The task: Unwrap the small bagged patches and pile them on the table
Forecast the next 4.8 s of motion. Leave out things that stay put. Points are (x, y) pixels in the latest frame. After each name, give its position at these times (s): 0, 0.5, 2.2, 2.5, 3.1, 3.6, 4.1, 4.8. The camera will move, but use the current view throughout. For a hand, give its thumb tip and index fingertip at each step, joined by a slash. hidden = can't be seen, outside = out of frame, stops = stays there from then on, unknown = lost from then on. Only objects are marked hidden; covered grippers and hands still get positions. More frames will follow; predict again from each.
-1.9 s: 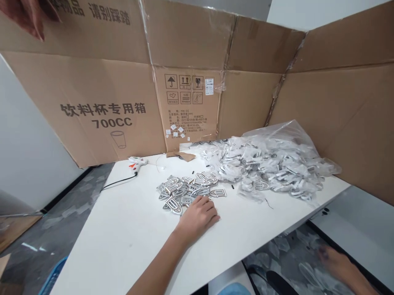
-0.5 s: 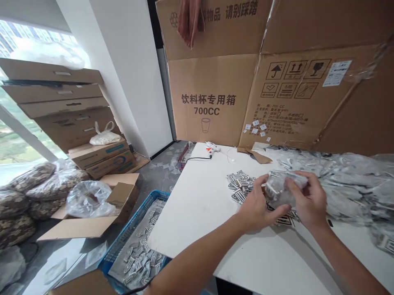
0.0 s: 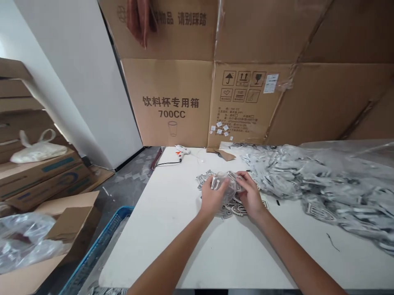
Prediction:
bunch of patches in clear wrappers: (227, 189) (229, 182) (223, 180) (244, 180) (247, 190) (257, 187) (237, 188) (235, 184)
right hand: (237, 177)/(237, 177) (240, 173)/(236, 175) (238, 181)/(242, 189) (253, 173)/(254, 180) (266, 173)/(263, 177) (265, 167)/(264, 172) (234, 180)/(232, 179) (236, 182)/(234, 175)

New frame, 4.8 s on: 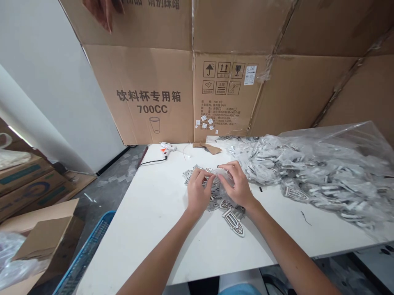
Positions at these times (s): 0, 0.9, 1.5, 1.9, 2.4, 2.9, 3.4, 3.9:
bunch of patches in clear wrappers: (218, 179) (231, 173) hidden hidden hidden hidden hidden hidden
bagged shield patches: (297, 193) (297, 193) (297, 193) (297, 193) (292, 186) (286, 169) (218, 175) (220, 177)
left hand: (213, 175)/(215, 178) (203, 172)/(208, 175) (253, 236)/(254, 208) (242, 205)/(246, 194) (236, 200)/(239, 190) (233, 193)/(233, 188) (216, 176)/(214, 174) (212, 171)/(210, 175)
right hand: (220, 176)/(218, 170) (242, 165)/(242, 167) unknown

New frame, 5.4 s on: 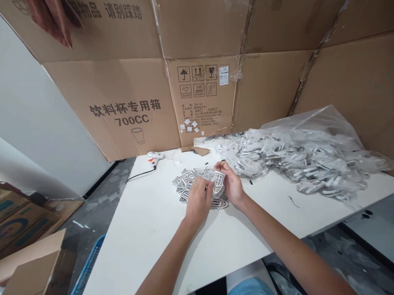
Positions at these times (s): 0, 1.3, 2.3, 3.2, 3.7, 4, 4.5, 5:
bagged shield patches: (215, 181) (214, 175) (207, 180) (204, 177) hidden hidden hidden hidden
bagged shield patches: hidden hidden hidden hidden hidden (314, 182) (315, 181) (249, 160)
left hand: (211, 184)/(211, 192) (203, 179)/(203, 184) (203, 181)/(204, 184) (198, 181)/(194, 178) (219, 191)/(219, 187) (223, 189)/(220, 185) (221, 189)/(219, 186) (223, 188)/(215, 173)
right hand: (221, 169)/(218, 169) (227, 165)/(227, 165) (212, 181)/(209, 180) (216, 178)/(214, 171) unknown

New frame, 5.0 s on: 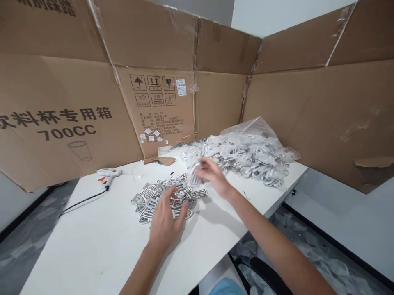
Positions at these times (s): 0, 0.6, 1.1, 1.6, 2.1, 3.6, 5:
bagged shield patches: (196, 174) (161, 193) (166, 185) (170, 187) (163, 192) (173, 187) hidden
left hand: (185, 202)/(176, 188) (171, 198)/(162, 188) (172, 193)/(154, 182) (180, 197)/(165, 183) (171, 192)/(164, 192) (186, 201)/(172, 186) (190, 205)/(191, 201)
right hand: (193, 170)/(195, 165) (164, 188)/(169, 191) (174, 174)/(179, 182) (178, 172)/(183, 182) (170, 179)/(171, 184) (173, 174)/(173, 177) (323, 212)/(328, 211)

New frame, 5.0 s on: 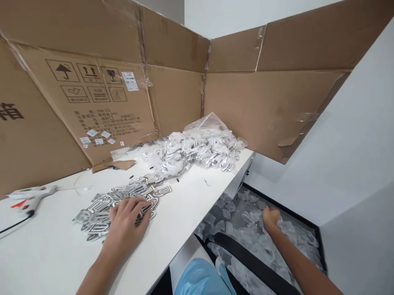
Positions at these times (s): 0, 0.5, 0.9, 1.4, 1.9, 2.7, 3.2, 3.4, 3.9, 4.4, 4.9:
bagged shield patches: hidden (224, 159) (230, 157) (230, 159) (224, 163) (207, 165) (136, 200) (132, 204) (108, 206) (133, 186) (119, 201)
left hand: (149, 211)/(151, 206) (148, 211)/(150, 202) (151, 212)/(152, 205) (152, 213)/(153, 209) (154, 214)/(154, 210) (154, 214)/(155, 207) (129, 209)/(130, 198) (130, 213)/(132, 198) (118, 205)/(105, 203) (121, 207)/(113, 205) (118, 205)/(110, 199)
right hand: (260, 186)/(264, 185) (217, 160)/(225, 153) (228, 156)/(229, 153) (226, 155)/(231, 153) (220, 163)/(222, 161) (201, 162)/(201, 159) (121, 191)/(129, 187) (111, 190)/(119, 190) (114, 199)/(115, 202) (138, 174)/(140, 176) (126, 181)/(131, 187)

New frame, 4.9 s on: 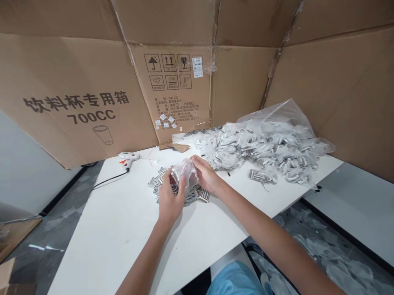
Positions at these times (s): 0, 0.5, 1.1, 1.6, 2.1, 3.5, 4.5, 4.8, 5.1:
bagged shield patches: (183, 174) (176, 173) (188, 166) (237, 170) hidden hidden hidden hidden hidden
bagged shield patch: (260, 176) (260, 176) (260, 176) (260, 176) (260, 176) (193, 169) (185, 175) (195, 168) hidden
left hand: (183, 177)/(176, 169) (178, 175)/(169, 170) (186, 181)/(179, 172) (186, 183)/(181, 174) (193, 183)/(183, 172) (191, 184)/(184, 177) (192, 184)/(182, 176) (197, 190)/(188, 175) (195, 189)/(189, 175)
right hand: (192, 157)/(193, 164) (181, 171)/(182, 161) (198, 156)/(196, 159) (254, 161)/(253, 165) unknown

